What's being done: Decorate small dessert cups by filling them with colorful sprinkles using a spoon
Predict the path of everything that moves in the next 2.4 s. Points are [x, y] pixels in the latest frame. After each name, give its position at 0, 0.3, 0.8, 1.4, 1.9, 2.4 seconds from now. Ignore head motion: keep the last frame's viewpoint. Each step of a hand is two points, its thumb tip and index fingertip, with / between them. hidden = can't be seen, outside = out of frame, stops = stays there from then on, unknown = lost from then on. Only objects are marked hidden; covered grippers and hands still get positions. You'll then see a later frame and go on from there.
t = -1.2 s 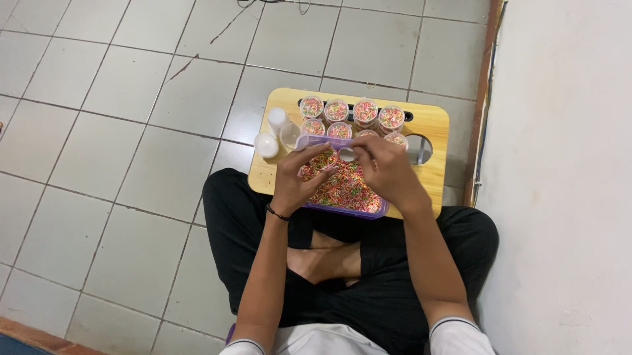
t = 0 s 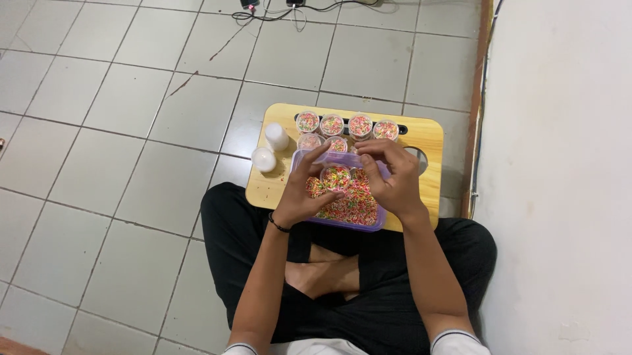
left hand: [345, 195]/[326, 139] [339, 190]/[322, 141] [339, 204]/[334, 147] [335, 204]/[331, 155] [335, 198]/[336, 167] [336, 188]/[337, 180]
right hand: [364, 151]/[359, 152] [364, 152]/[359, 153] [349, 161]/[349, 141] [343, 175]/[339, 177] [335, 186]/[338, 187] [346, 189]/[349, 183]

